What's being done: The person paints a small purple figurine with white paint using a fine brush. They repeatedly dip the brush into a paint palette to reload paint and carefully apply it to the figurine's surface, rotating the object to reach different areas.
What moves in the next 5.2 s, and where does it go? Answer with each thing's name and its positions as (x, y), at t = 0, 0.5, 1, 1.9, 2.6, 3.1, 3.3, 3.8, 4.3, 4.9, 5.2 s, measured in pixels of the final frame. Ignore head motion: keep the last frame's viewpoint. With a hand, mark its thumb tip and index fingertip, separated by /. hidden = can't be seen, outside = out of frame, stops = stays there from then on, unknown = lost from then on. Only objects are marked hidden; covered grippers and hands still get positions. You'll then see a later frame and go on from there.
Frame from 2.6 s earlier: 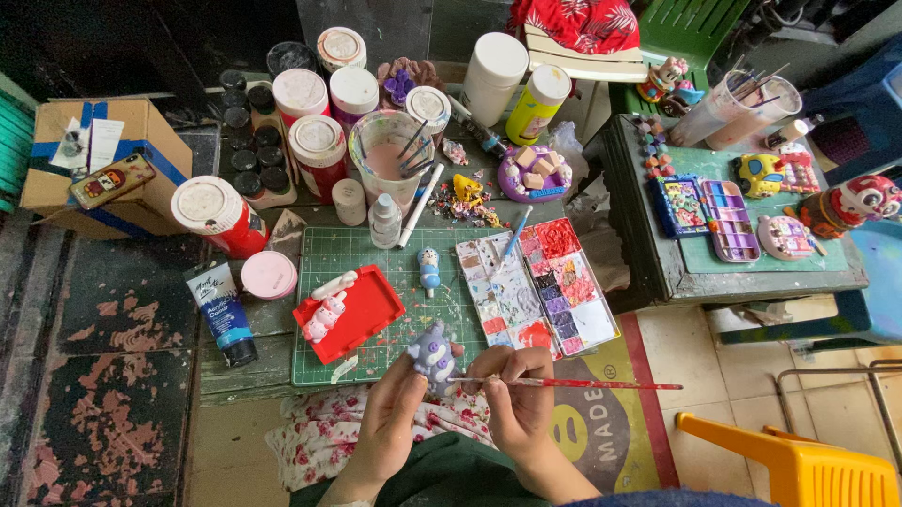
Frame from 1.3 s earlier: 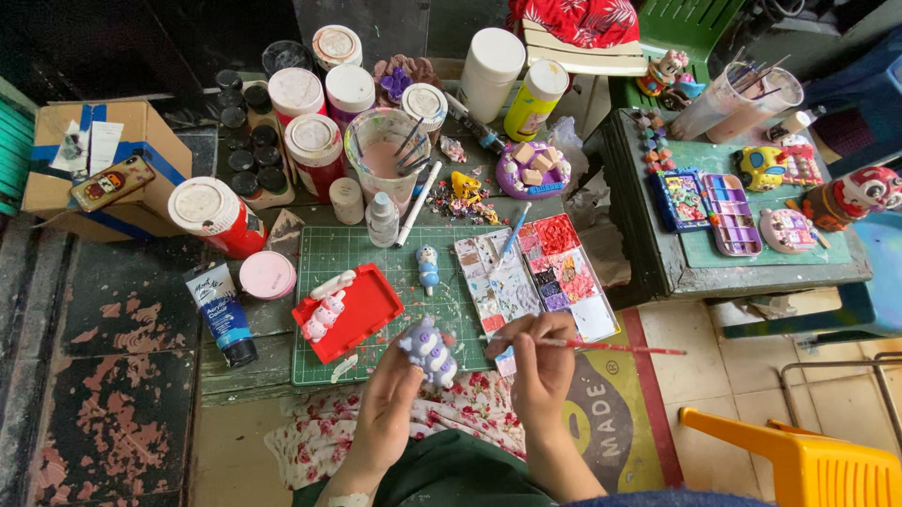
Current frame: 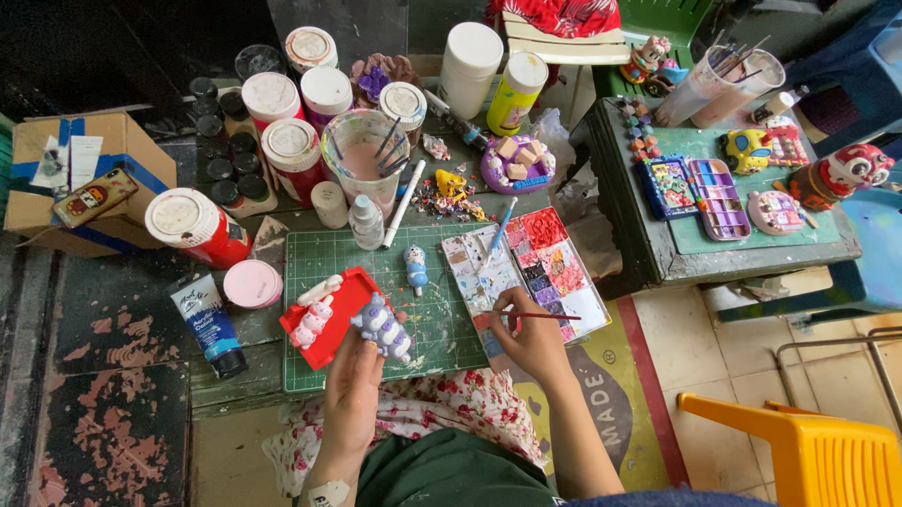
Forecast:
purple and white figurine: (382, 328) (417, 345) (425, 354) (425, 354) (426, 360) (424, 361) (423, 361) (423, 361) (426, 358) (432, 360) (434, 360)
red-handled fine paintbrush: (536, 315) (534, 354) (544, 349) (558, 365) (558, 357) (559, 362) (561, 359) (565, 362) (567, 368) (573, 365) (569, 388)
left hand: (366, 342)/(379, 310) (405, 360)/(420, 326) (413, 371)/(424, 330) (416, 372)/(426, 331) (414, 376)/(426, 334) (412, 376)/(429, 337) (409, 376)/(425, 336) (408, 375)/(426, 335) (409, 372)/(432, 335) (416, 373)/(440, 341) (419, 377)/(439, 338)
right hand: (492, 317)/(501, 308) (481, 359)/(484, 353) (486, 358)/(484, 347) (481, 367)/(483, 352) (486, 359)/(487, 346) (486, 362)/(485, 349) (489, 361)/(491, 348) (496, 360)/(496, 349) (495, 364)/(499, 351) (504, 358)/(508, 347) (487, 372)/(498, 361)

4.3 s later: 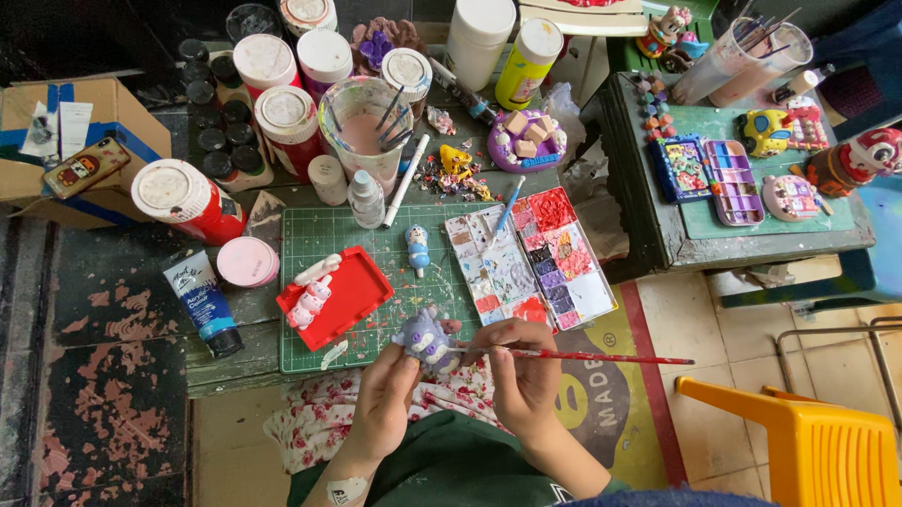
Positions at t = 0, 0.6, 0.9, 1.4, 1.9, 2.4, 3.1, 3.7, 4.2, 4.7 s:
red-handled fine paintbrush: (571, 355) (577, 351) (572, 375) (568, 380) (569, 374) (575, 360) (575, 359) (564, 362) (567, 358) (568, 372)
left hand: (410, 354)/(433, 317) (416, 356)/(442, 323) (419, 360)/(440, 321) (430, 366)/(438, 319) (430, 368)/(437, 319) (429, 368)/(438, 319) (419, 365)/(442, 326) (417, 366)/(442, 337) (416, 367)/(439, 333) (432, 381)/(425, 327)

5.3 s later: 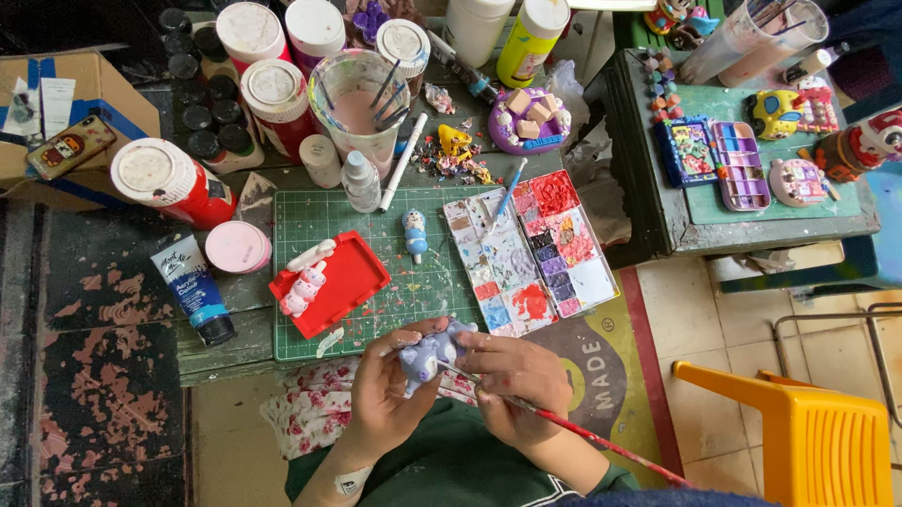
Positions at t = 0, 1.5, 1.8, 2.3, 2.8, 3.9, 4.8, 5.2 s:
red-handled fine paintbrush: (564, 424) (571, 424) (568, 425) (571, 419) (596, 389) (566, 410) (560, 415) (559, 413)
left hand: (437, 376)/(417, 337) (440, 377)/(421, 337) (439, 378)/(421, 335) (439, 377)/(420, 336) (418, 370)/(413, 316) (424, 379)/(417, 322) stops
right hand: (476, 377)/(492, 378) (474, 377)/(489, 379) (469, 376)/(482, 386) (475, 376)/(491, 374) (528, 363)/(539, 350) (478, 370)/(495, 367) (473, 371)/(492, 369) (474, 372)/(488, 369)

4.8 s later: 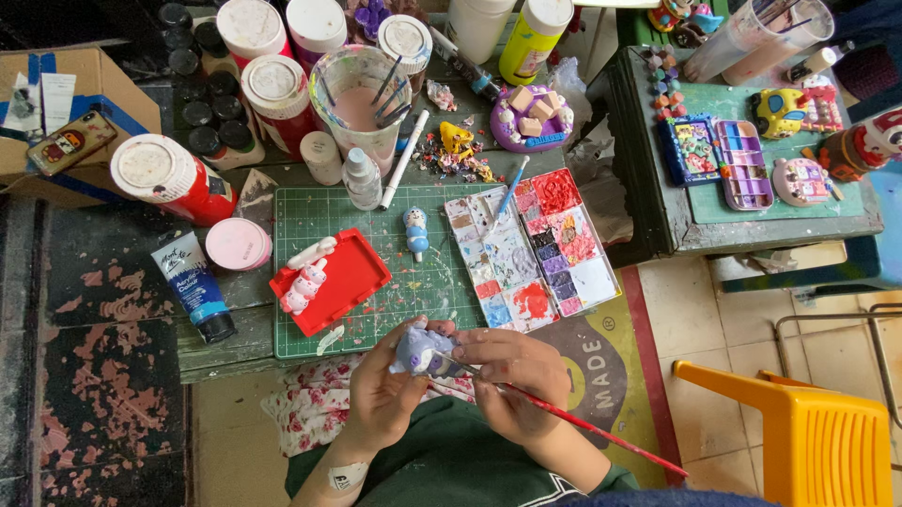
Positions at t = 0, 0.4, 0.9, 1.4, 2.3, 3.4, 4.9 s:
purple and white figurine: (424, 352) (423, 348) (427, 349) (411, 345) (407, 350) (366, 305) (423, 340)
red-handled fine paintbrush: (561, 414) (560, 412) (575, 406) (584, 370) (568, 387) (548, 263) (557, 379)
left hand: (425, 373)/(420, 317) (426, 371)/(420, 317) (421, 369)/(417, 315) (400, 360)/(406, 308) (389, 366)/(403, 311) (343, 314)/(349, 288) (412, 359)/(413, 311)
right hand: (473, 370)/(493, 367) (475, 371)/(488, 368) (498, 362)/(514, 361) (512, 359)/(531, 345) (488, 381)/(507, 365) (499, 266)/(505, 263) (482, 371)/(506, 365)

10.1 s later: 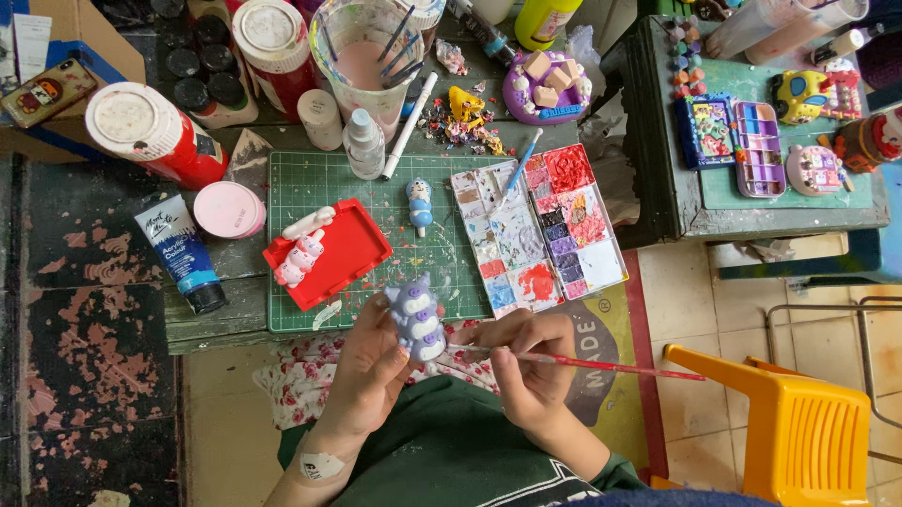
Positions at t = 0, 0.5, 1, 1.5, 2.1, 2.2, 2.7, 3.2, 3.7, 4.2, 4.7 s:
purple and white figurine: (417, 320) (402, 331) (404, 336) (403, 334) (401, 331) (401, 330) (398, 330) (404, 310) (407, 311) (429, 342) (426, 353)
red-handled fine paintbrush: (575, 362) (578, 395) (555, 413) (555, 416) (552, 415) (552, 415) (567, 419) (588, 339) (569, 361) (590, 381) (575, 404)
left hand: (402, 347)/(405, 292) (414, 364)/(385, 305) (417, 363)/(385, 307) (416, 360)/(386, 305) (413, 359)/(383, 303) (414, 358)/(386, 302) (412, 357)/(385, 302) (407, 337)/(395, 282) (413, 339)/(402, 286) (443, 358)/(416, 316) (445, 364)/(401, 353)
right hand: (498, 348)/(520, 343) (496, 356)/(522, 358) (484, 353)/(507, 378) (481, 355)/(503, 382) (477, 356)/(501, 379) (477, 356)/(502, 382) (488, 358)/(514, 384) (525, 316)/(542, 317) (495, 337)/(507, 331) (513, 350)/(524, 340) (490, 366)/(501, 359)

